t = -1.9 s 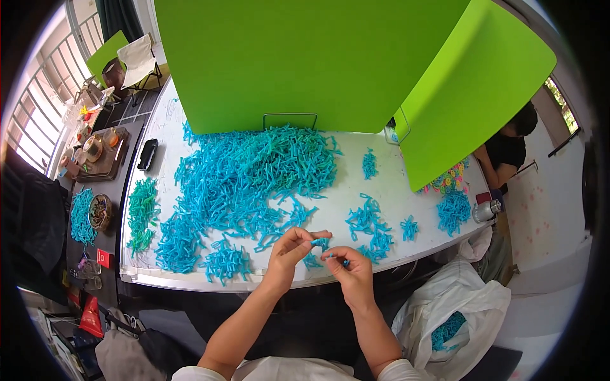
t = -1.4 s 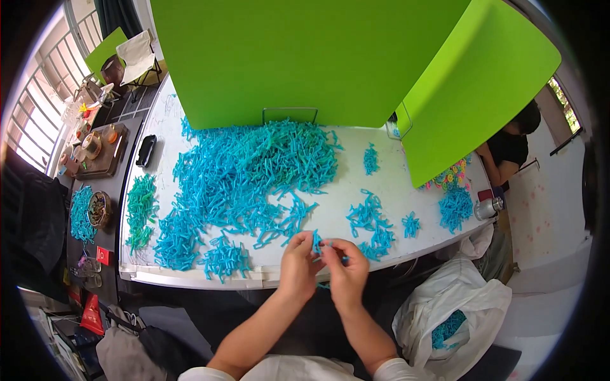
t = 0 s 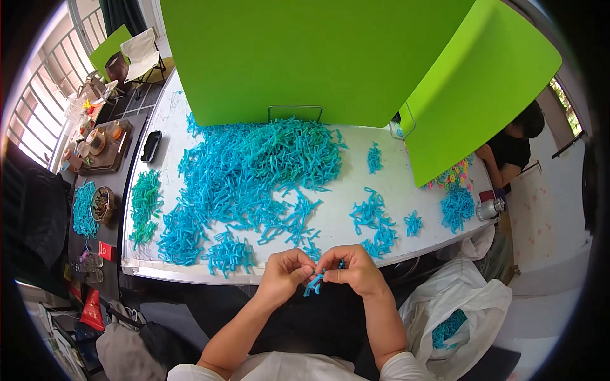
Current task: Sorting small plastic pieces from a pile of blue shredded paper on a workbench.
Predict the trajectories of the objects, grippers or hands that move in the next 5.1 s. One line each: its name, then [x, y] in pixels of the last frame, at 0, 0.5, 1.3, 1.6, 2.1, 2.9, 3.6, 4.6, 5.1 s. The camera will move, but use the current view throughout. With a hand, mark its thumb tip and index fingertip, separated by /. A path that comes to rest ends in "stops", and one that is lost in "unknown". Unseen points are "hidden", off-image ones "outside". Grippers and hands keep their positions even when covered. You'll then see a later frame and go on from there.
bunch of linked blue plastic clips: [314, 284] [361, 254] [428, 213] stops
bunch of linked blue plastic clips: hidden hidden hidden hidden hidden [362, 247] [337, 233] [324, 284] [385, 256]
small blue plastic pin: hidden hidden [367, 257] [341, 260] [333, 259] [372, 267] [365, 255] hidden hidden
left hand: [312, 266]/[313, 268] [328, 266]/[328, 250] [340, 275]/[341, 268] [335, 271]/[334, 263] [326, 263]/[325, 266] [353, 250]/[348, 245] [324, 244]/[325, 237] [323, 272]/[324, 274] [341, 264]/[341, 247]
right hand: [321, 278]/[319, 269] [370, 259]/[371, 254] [389, 240]/[368, 236] [361, 247]/[339, 241] [335, 263]/[328, 255] [373, 270]/[367, 263] [362, 260]/[361, 252] [333, 278]/[334, 272] [399, 252]/[398, 249]

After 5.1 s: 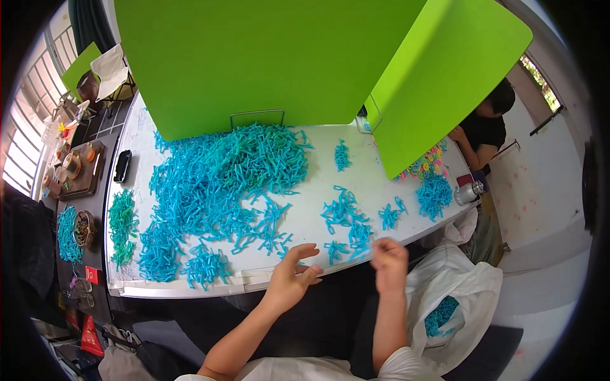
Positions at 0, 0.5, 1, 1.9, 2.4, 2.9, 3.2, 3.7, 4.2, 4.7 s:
bunch of linked blue plastic clips: [335, 251] [335, 251] [335, 251] [290, 280] [290, 287] [291, 286] [290, 283] [288, 281] [290, 288] [289, 289]
left hand: [316, 266]/[315, 249] [316, 260]/[313, 255] [320, 251]/[314, 251] [286, 270]/[286, 268] [290, 274]/[289, 272] [289, 272]/[288, 272] [288, 274]/[287, 273] [285, 270]/[284, 269] [288, 275]/[287, 274] [287, 277]/[287, 275]
right hand: [375, 247]/[373, 244] [404, 225]/[406, 219] [354, 252]/[350, 240] [310, 273]/[307, 264] [304, 279]/[299, 268] [304, 276]/[298, 267] [307, 274]/[301, 263] [304, 275]/[300, 261] [301, 281]/[304, 273] [304, 277]/[303, 273]

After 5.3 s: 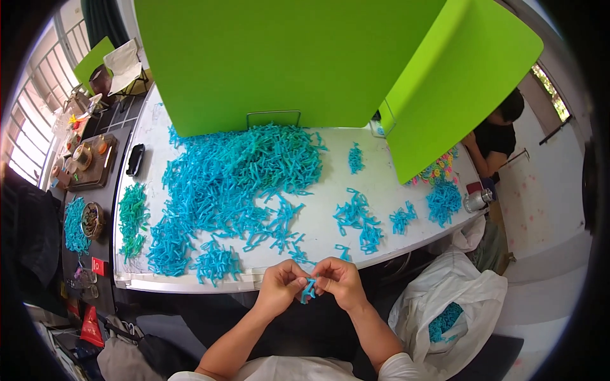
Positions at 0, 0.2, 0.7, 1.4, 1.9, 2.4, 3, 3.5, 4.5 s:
bunch of linked blue plastic clips: [308, 290] [355, 253] [391, 223] [396, 222] [396, 222] [396, 222] hidden hidden hidden
handful of small blue plastic pins: hidden hidden [295, 256] [295, 256] [290, 249] [277, 249] [290, 250] [321, 248] [327, 275]
left hand: [306, 278]/[306, 278] [305, 279]/[308, 268] [282, 273]/[277, 265] [290, 264]/[284, 244] [284, 255]/[284, 240] [271, 260]/[271, 243] [284, 260]/[278, 243] [282, 254]/[277, 247] [286, 255]/[282, 252]
right hand: [315, 281]/[314, 273] [365, 250]/[363, 243] [383, 225]/[386, 216] [301, 258]/[304, 234] [291, 258]/[289, 240] [290, 257]/[289, 246] [299, 249]/[301, 244] [326, 240]/[319, 240] [329, 256]/[323, 264]

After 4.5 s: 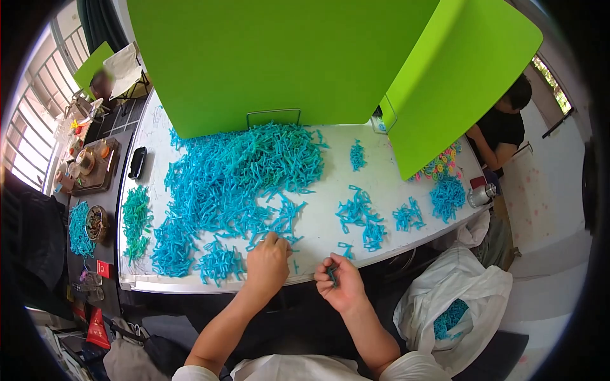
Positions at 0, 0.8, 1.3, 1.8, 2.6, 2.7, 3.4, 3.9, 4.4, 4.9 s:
bunch of linked blue plastic clips: [346, 250] [346, 250] [346, 250] [346, 250] [346, 250] [346, 250] [346, 250] [345, 252] [313, 266] [306, 287]
handful of small blue plastic pins: [332, 274] [319, 282] [321, 285] [319, 280] [323, 287] [322, 287] [314, 303] [363, 277] [352, 264] [332, 273]
left hand: [291, 255]/[287, 252] [298, 272]/[303, 268] [295, 250]/[285, 242] [304, 267]/[301, 258] [300, 258]/[295, 253] [306, 266]/[300, 262] [297, 292]/[299, 289] [338, 249]/[338, 244] [301, 264]/[305, 257] [303, 272]/[306, 272]
right hand: [334, 255]/[328, 263] [325, 263]/[313, 269] [326, 266]/[315, 273] [325, 262]/[313, 267] [328, 270]/[317, 275] [328, 269]/[315, 273] [305, 294]/[299, 296] [356, 274]/[351, 272] [342, 268]/[336, 257] [319, 279]/[317, 271]

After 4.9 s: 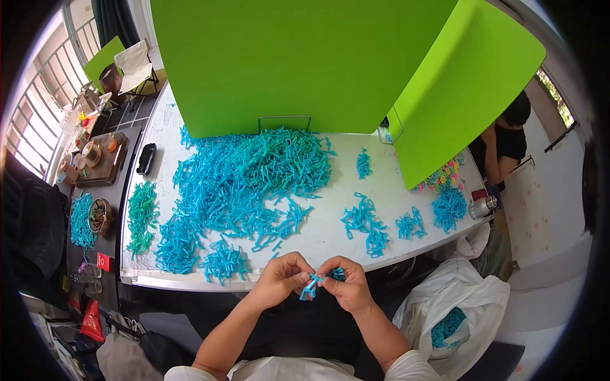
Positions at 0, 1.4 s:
bunch of linked blue plastic clips: [310, 288] [414, 218]
handful of small blue plastic pins: [336, 274] [432, 220]
left hand: [308, 274]/[311, 273] [372, 260]/[379, 247]
right hand: [323, 280]/[322, 273] [426, 213]/[425, 214]

